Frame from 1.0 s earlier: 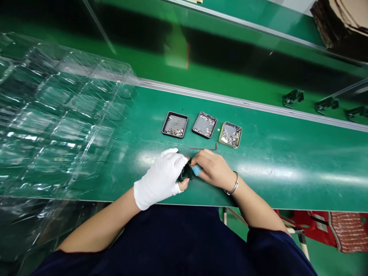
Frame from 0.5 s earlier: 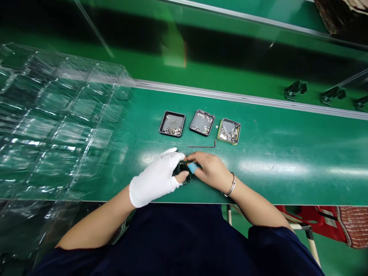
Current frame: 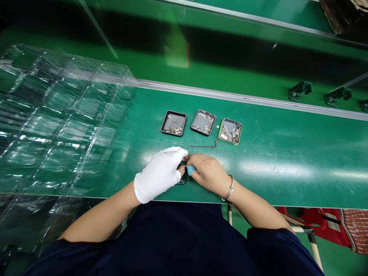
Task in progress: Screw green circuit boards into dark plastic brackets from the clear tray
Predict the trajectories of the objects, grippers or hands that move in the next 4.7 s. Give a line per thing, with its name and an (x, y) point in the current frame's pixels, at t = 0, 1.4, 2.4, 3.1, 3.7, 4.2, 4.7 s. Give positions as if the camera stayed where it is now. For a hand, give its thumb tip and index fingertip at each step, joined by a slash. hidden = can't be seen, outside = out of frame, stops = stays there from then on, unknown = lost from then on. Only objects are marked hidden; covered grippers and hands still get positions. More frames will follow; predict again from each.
dark green plastic bracket: (183, 171) (175, 160) (176, 161) (174, 159) (182, 158) (182, 159) (188, 152)
black L-shaped hex key: (204, 146) (190, 154) (192, 157) (198, 156) (204, 154) stops
left hand: (181, 164)/(186, 163) (172, 169)/(171, 151) (172, 168)/(172, 151) (175, 169)/(169, 151) (178, 164)/(178, 146) (169, 153)/(170, 139) (189, 159)/(184, 166)
right hand: (193, 168)/(187, 167) (197, 160)/(189, 159) (196, 163)/(189, 163) (191, 157)/(188, 155) (224, 134)/(216, 132) (234, 134)/(227, 130) (198, 169)/(191, 169)

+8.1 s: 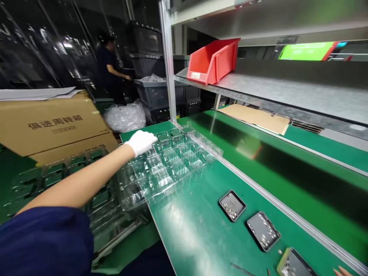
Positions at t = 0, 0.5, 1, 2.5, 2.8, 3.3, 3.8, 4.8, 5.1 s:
dark green plastic bracket: (163, 137) (160, 145) (155, 160) (218, 254) (218, 254) (218, 254) (217, 260) stops

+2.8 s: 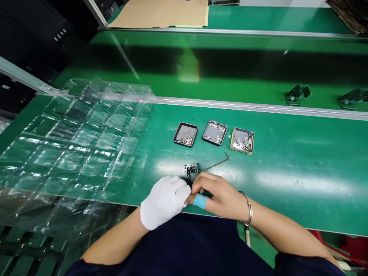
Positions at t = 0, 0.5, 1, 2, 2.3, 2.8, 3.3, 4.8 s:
left hand: (191, 188)/(184, 197) (200, 205)/(188, 193) (195, 182)/(196, 165) (190, 173)/(195, 166) (198, 177)/(196, 164) (192, 173)/(187, 155) (198, 176)/(195, 158) (197, 173)/(197, 159)
right hand: (192, 198)/(192, 197) (197, 198)/(198, 200) (198, 174)/(196, 175) (197, 176)/(195, 176) (205, 169)/(198, 167) (221, 134)/(218, 136) (215, 154)/(216, 157) (222, 130)/(219, 132)

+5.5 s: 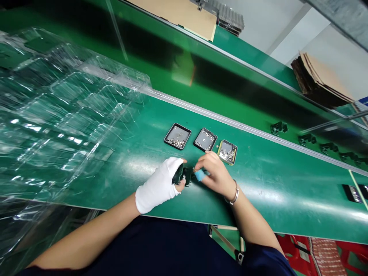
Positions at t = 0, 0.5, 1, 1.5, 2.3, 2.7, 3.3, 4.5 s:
dark green plastic bracket: (183, 175) (183, 179) (180, 182) (183, 187) (186, 167) (175, 172) (178, 175) hidden
black L-shaped hex key: (212, 168) (212, 168) (212, 168) (212, 168) (197, 169) (191, 168) (190, 170) (212, 166)
left hand: (183, 179)/(187, 164) (181, 180)/(188, 167) (184, 178)/(183, 175) (180, 176)/(178, 181) (186, 178)/(184, 160) (172, 182)/(174, 162) (171, 182)/(177, 162) unknown
right hand: (198, 167)/(196, 169) (194, 175)/(188, 173) (193, 179)/(184, 175) (189, 183)/(185, 184) (209, 175)/(199, 173) (198, 174)/(189, 171) (197, 177)/(189, 175) (218, 157)/(212, 150)

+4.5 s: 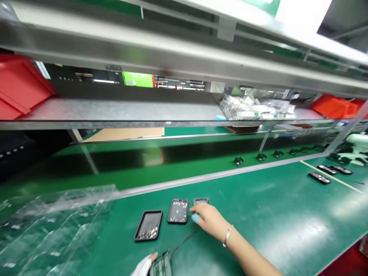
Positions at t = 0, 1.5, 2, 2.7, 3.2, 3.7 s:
right hand: (195, 219)/(188, 216) (199, 207)/(199, 204) (165, 252)/(164, 245) (175, 240)/(174, 243) (171, 251)/(171, 256) (171, 252)/(170, 251)

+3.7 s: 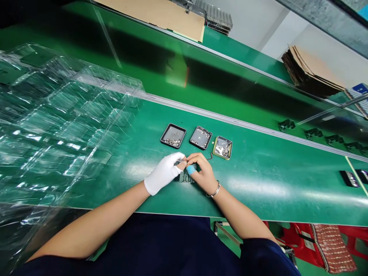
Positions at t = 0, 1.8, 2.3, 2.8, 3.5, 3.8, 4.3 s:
dark green plastic bracket: (185, 173) (245, 110) stops
dark green plastic bracket: hidden outside outside outside (182, 178) (181, 175) (181, 175)
left hand: (187, 162)/(187, 162) (80, 143)/(95, 150) unknown

